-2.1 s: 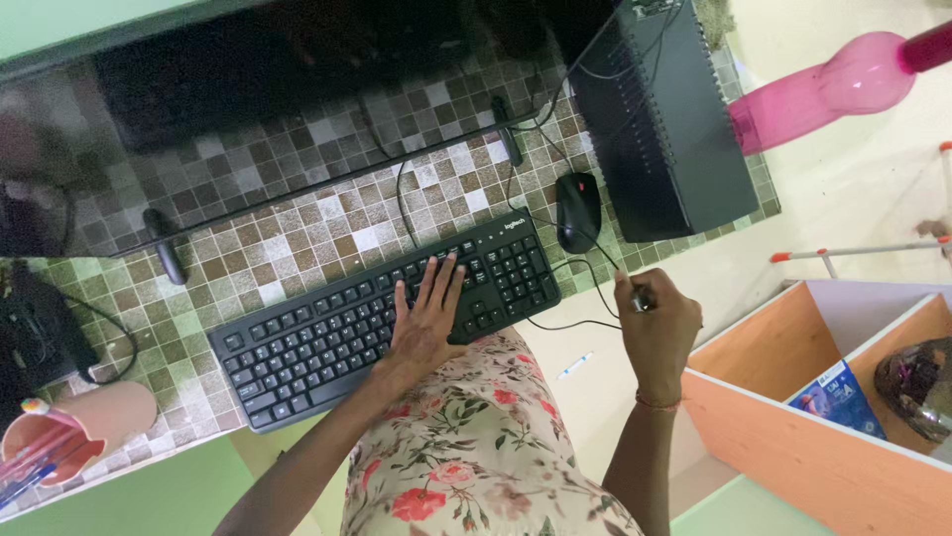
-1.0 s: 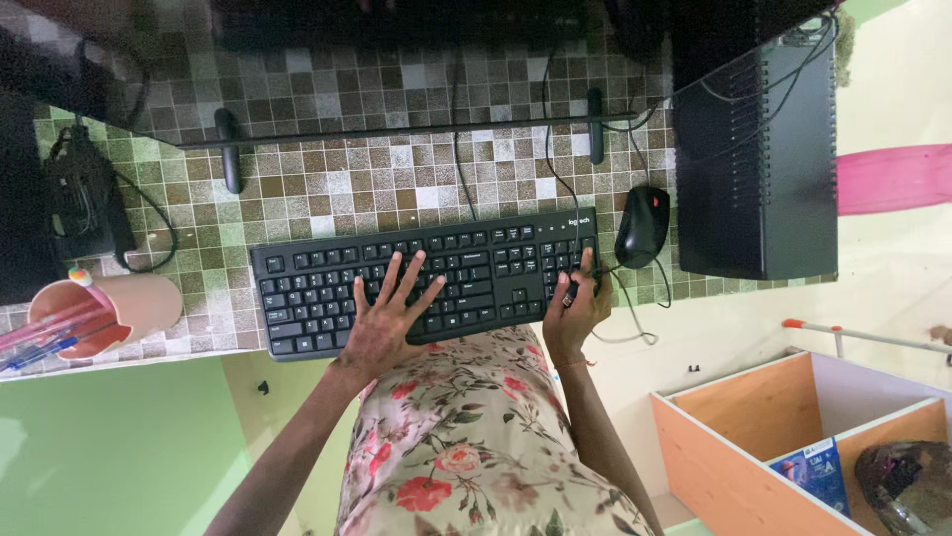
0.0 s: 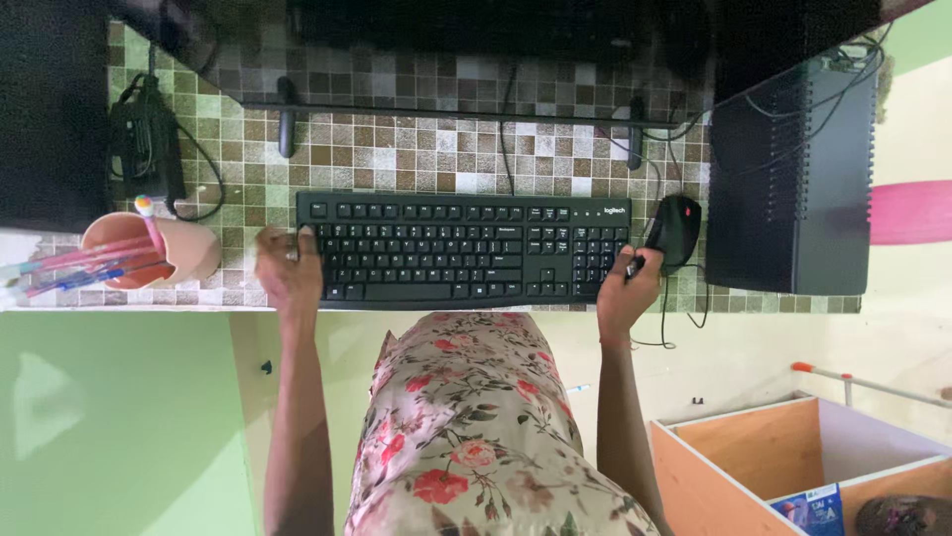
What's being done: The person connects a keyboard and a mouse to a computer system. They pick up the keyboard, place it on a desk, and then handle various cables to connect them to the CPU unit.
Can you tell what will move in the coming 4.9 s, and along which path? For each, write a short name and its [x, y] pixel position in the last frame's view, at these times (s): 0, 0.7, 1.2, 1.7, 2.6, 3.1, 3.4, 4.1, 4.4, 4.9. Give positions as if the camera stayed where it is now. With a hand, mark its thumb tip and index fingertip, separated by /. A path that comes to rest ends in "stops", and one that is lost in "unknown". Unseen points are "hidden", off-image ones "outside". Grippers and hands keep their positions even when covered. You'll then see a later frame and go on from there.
black Logitech keyboard: [464, 250] [477, 271] [498, 278] [518, 281] [522, 291] [507, 282] [513, 274] [499, 249] [498, 231] [461, 227]
black USB cable: [632, 152] [580, 146] [651, 126] [667, 146] [660, 149] [658, 130] [633, 154] [615, 149] [633, 102] [572, 89]
left hand: [303, 235]/[260, 223] [231, 219]/[269, 250] [269, 260]/[294, 293] [358, 282]/[351, 258] [499, 346]/[512, 308] [500, 282]/[483, 232] [448, 227]/[438, 177] [470, 251]/[470, 229] [474, 213]/[467, 191] [449, 177]/[447, 170]
right hand: [627, 247]/[634, 254] [703, 269]/[683, 278] [730, 264]/[708, 274] [751, 268]/[728, 270] [751, 280]/[730, 285] [744, 283]/[726, 287] [733, 279]/[715, 287] [741, 258]/[729, 271] [732, 237]/[720, 256] [625, 212]/[630, 211]

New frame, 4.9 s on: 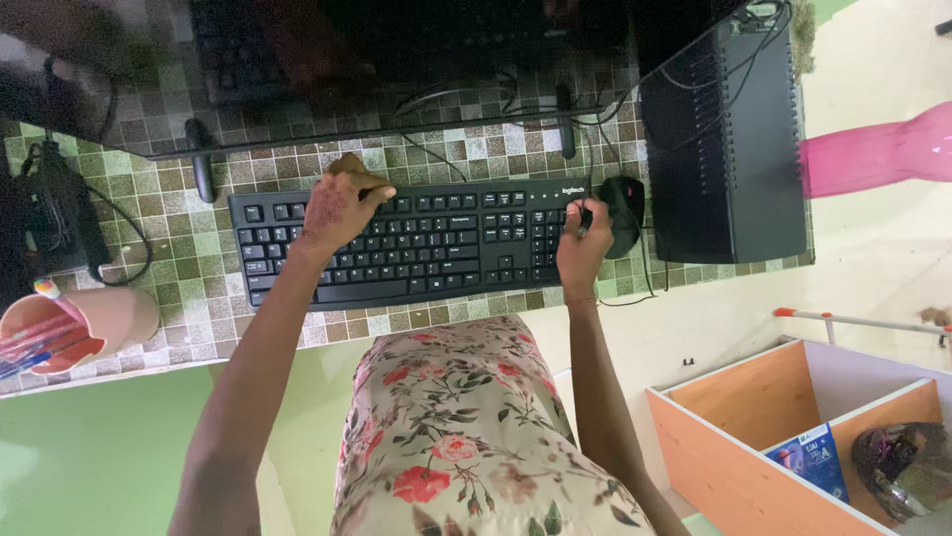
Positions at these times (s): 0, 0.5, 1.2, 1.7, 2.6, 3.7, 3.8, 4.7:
black USB cable: [503, 92] [469, 118] [448, 121] [451, 118] [436, 146] [447, 130] [449, 132] [447, 146]
left hand: [392, 194]/[390, 187] [257, 257]/[230, 246] [260, 246]/[242, 240] [298, 277]/[234, 252] [344, 319]/[235, 277] [337, 322]/[247, 262] [336, 318]/[247, 259] [332, 312]/[245, 256]
right hand: [572, 206]/[578, 205] [569, 204]/[575, 198] [566, 196]/[567, 193] [561, 216]/[567, 203] [550, 198]/[550, 177] [559, 235]/[566, 213] [560, 236]/[567, 212] [563, 239]/[565, 222]

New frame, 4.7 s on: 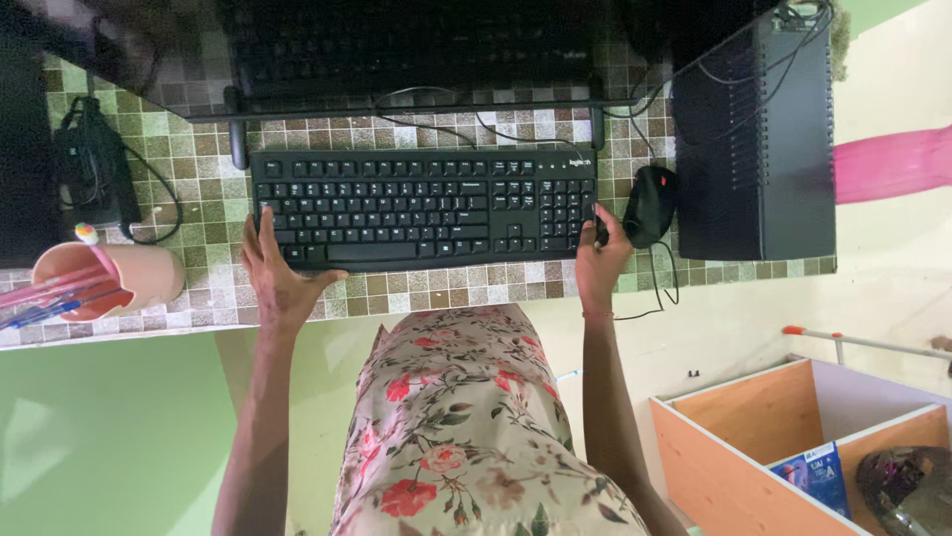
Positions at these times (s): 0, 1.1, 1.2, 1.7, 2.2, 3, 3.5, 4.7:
black Logitech keyboard: [424, 208] [428, 218] [428, 217] [421, 213] [412, 214] [415, 219] [417, 216] [417, 233]
black USB cable: [479, 119] [481, 107] [481, 113] [473, 111] [470, 114] [472, 119] [472, 120] [492, 260]
left hand: [348, 279]/[265, 211] [348, 291]/[276, 234] [345, 292]/[272, 236] [339, 283]/[266, 228] [336, 284]/[257, 230] [333, 287]/[258, 233] [337, 284]/[266, 231] [461, 198]/[475, 202]
right hand: [587, 225]/[591, 208] [582, 232]/[589, 211] [580, 232]/[588, 210] [573, 232]/[581, 208] [569, 232]/[576, 209] [566, 243]/[574, 224] [567, 244]/[575, 223] [566, 330]/[550, 294]

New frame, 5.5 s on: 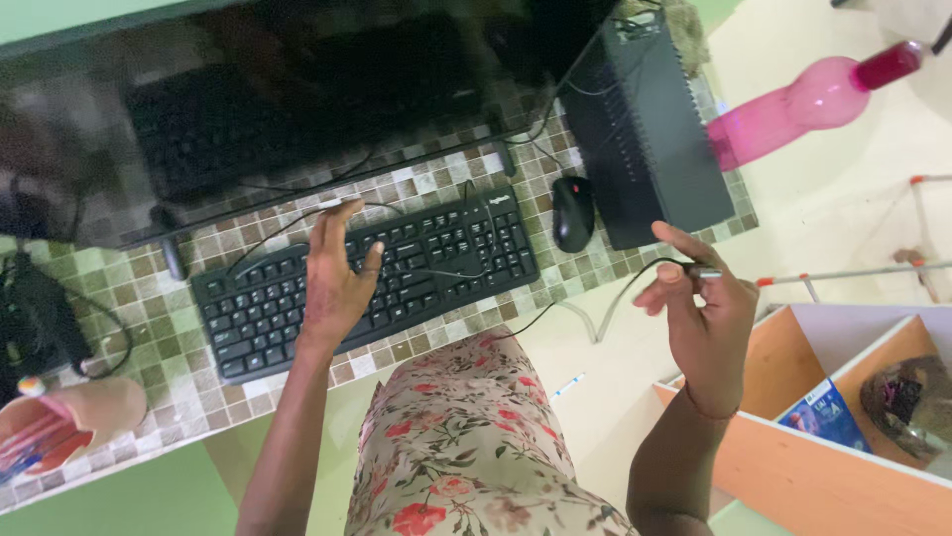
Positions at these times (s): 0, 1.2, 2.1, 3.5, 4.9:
black USB cable: [553, 305] [595, 226] [667, 301] [716, 230] [540, 222]
left hand: [377, 248]/[357, 203] [497, 275]/[472, 206] [604, 282]/[627, 268] [468, 224]/[455, 195] [487, 231]/[488, 218]
right hand: [666, 260]/[660, 249] [757, 207]/[777, 176] [841, 218]/[826, 208] [876, 276]/[882, 259] [597, 231]/[598, 215]

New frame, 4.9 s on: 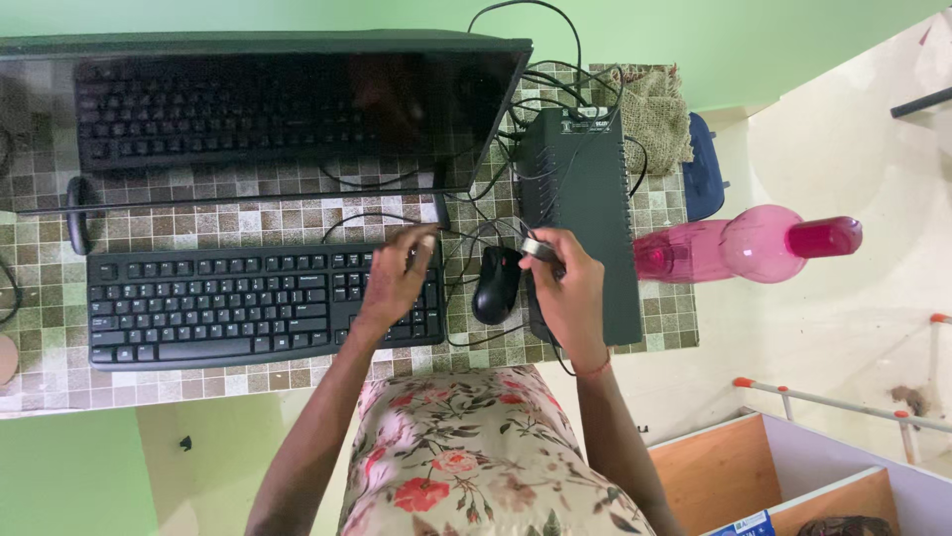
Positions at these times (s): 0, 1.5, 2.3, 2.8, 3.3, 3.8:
black USB cable: [483, 238] [460, 255] [376, 340] [421, 403] [414, 353] [430, 350]
left hand: [431, 241]/[435, 230] [456, 272]/[439, 230] [381, 381]/[371, 341] [420, 396]/[431, 350] [436, 304]/[434, 315] [379, 411]/[381, 406]
right hand: [531, 250]/[533, 234] [479, 263]/[488, 227] [393, 390]/[389, 357] [432, 447]/[442, 420] [476, 469]/[479, 450] [451, 458]/[443, 444]

